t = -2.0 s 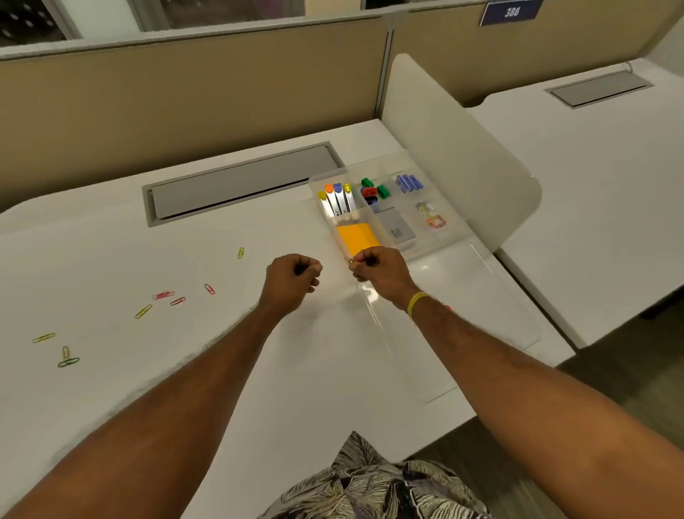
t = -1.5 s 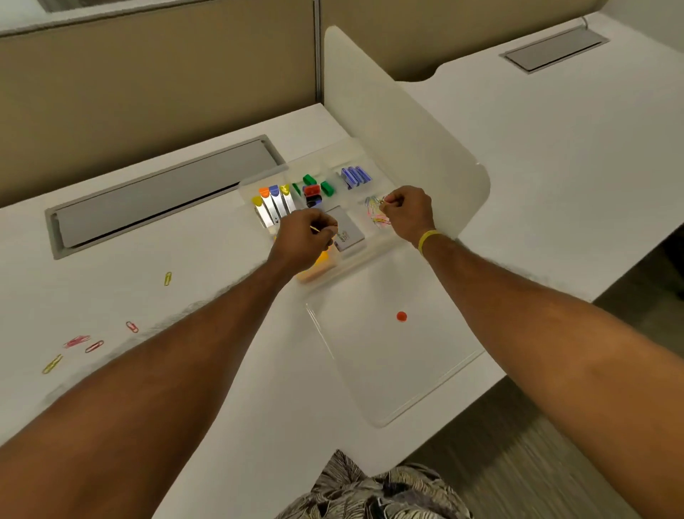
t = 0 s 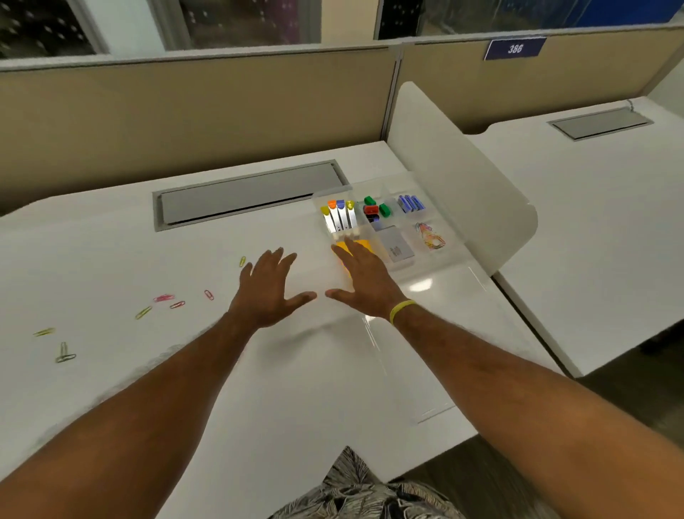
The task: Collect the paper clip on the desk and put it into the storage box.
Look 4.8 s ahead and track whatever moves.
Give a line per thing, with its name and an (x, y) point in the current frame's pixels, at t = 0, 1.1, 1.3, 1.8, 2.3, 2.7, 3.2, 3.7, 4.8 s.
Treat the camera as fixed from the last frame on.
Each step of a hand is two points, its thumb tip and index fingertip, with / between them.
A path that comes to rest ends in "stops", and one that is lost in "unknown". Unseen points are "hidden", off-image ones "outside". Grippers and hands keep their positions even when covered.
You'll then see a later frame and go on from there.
bunch of pink, red and yellow paper clips: (174, 302) (174, 302) (174, 302) (189, 333) (195, 341) (200, 339) (197, 338) (200, 340) (277, 319)
left hand: (313, 293)/(292, 255) (171, 327)/(135, 298) (180, 323)/(141, 293) (207, 351)/(189, 308) (192, 362)/(181, 331) (195, 351)/(193, 330) (194, 345)/(195, 339) (196, 347)/(199, 345) (270, 315)/(275, 314)
right hand: (328, 291)/(337, 244) (227, 296)/(239, 256) (220, 297)/(235, 257) (209, 339)/(197, 302) (228, 343)/(222, 320) (222, 336)/(212, 331) (207, 341)/(210, 335) (208, 340)/(215, 340) (275, 313)/(275, 311)

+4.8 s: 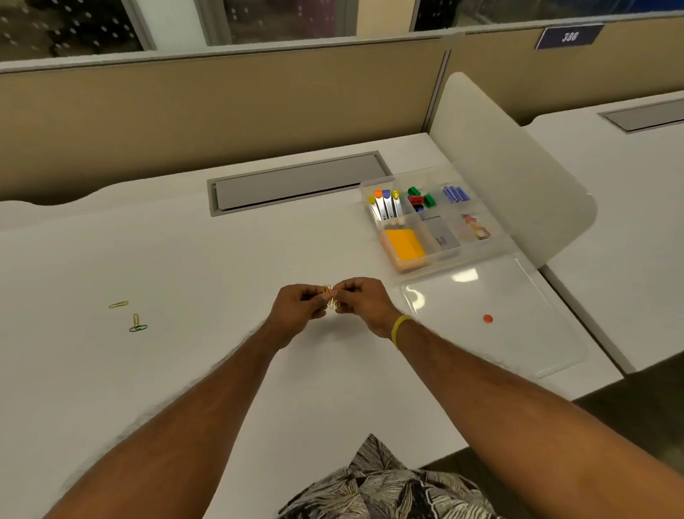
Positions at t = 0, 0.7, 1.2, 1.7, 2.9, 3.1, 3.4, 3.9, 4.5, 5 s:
bunch of pink, red and yellow paper clips: (332, 300) (448, 239) (485, 226) hidden hidden hidden hidden hidden hidden hidden
red paper clip: hidden hidden hidden hidden (271, 324) (271, 324) (266, 323) (209, 324) hidden hidden
left hand: (328, 295)/(332, 295) (453, 231)/(455, 231) (483, 201)/(489, 198) (455, 218)/(446, 200) (265, 353)/(236, 315) (241, 351)/(219, 319) (216, 347)/(199, 320) (197, 324)/(204, 325) (89, 335)/(98, 336) (83, 329)/(91, 331)
right hand: (332, 294)/(331, 292) (458, 233)/(453, 228) (505, 209)/(500, 204) (473, 225)/(473, 213) (289, 336)/(291, 301) (274, 330)/(279, 314) (268, 324)/(275, 323) (210, 327)/(218, 330) (127, 328)/(119, 298) (148, 327)/(143, 325)

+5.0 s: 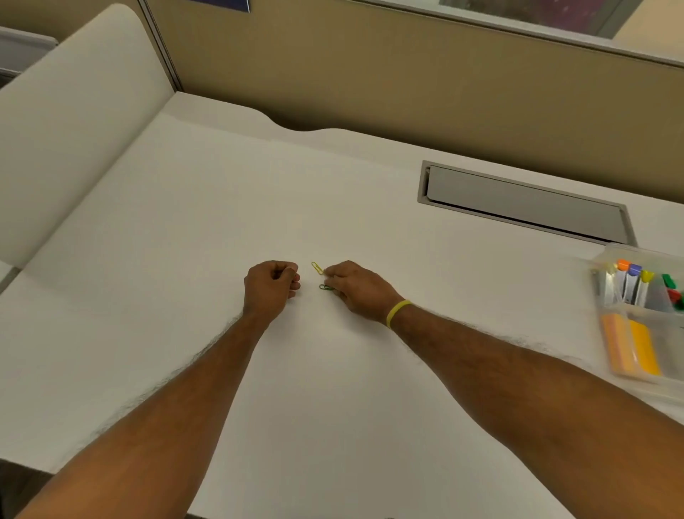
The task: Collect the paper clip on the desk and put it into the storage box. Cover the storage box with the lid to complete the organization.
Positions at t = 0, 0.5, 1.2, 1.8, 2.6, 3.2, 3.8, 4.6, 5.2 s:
yellow paper clip: (316, 268) (316, 268) (318, 267) (318, 275) (487, 334) outside hidden hidden hidden
green paper clip: (325, 287) (326, 291) (313, 282) (288, 268) (465, 315) (667, 352) hidden hidden hidden
left hand: (292, 265)/(295, 269) (316, 286)/(317, 286) (307, 281)/(306, 285) (286, 268)/(286, 278) (462, 320)/(468, 330) (670, 352)/(674, 365) outside outside (619, 437)/(605, 371)
right hand: (334, 289)/(328, 282) (341, 288)/(339, 286) (325, 271)/(328, 265) (323, 271)/(328, 268) (472, 328)/(474, 329) (679, 362)/(666, 360) outside outside (661, 456)/outside

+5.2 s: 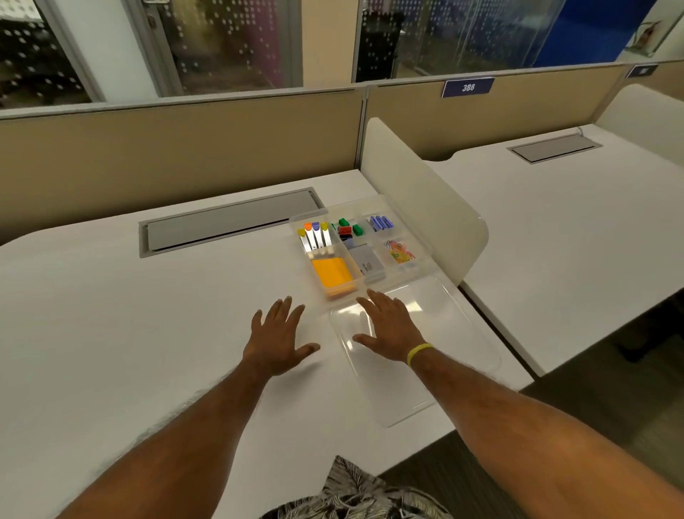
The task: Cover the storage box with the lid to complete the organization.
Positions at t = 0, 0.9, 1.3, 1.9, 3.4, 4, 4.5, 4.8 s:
clear plastic lid with red dot: (413, 342) (412, 341) (411, 347) (393, 299) (359, 239) stops
left hand: (318, 341)/(300, 303) (360, 328)/(331, 333) (354, 324)/(329, 330) (319, 307)/(323, 297) (324, 231)/(299, 214) (336, 235)/(310, 222) (340, 231)/(307, 212) (340, 230)/(307, 211)
right hand: (354, 334)/(361, 296) (436, 314)/(455, 298) (448, 302)/(462, 317) (446, 253)/(446, 260) (376, 211)/(384, 194) (374, 219)/(381, 200) stops

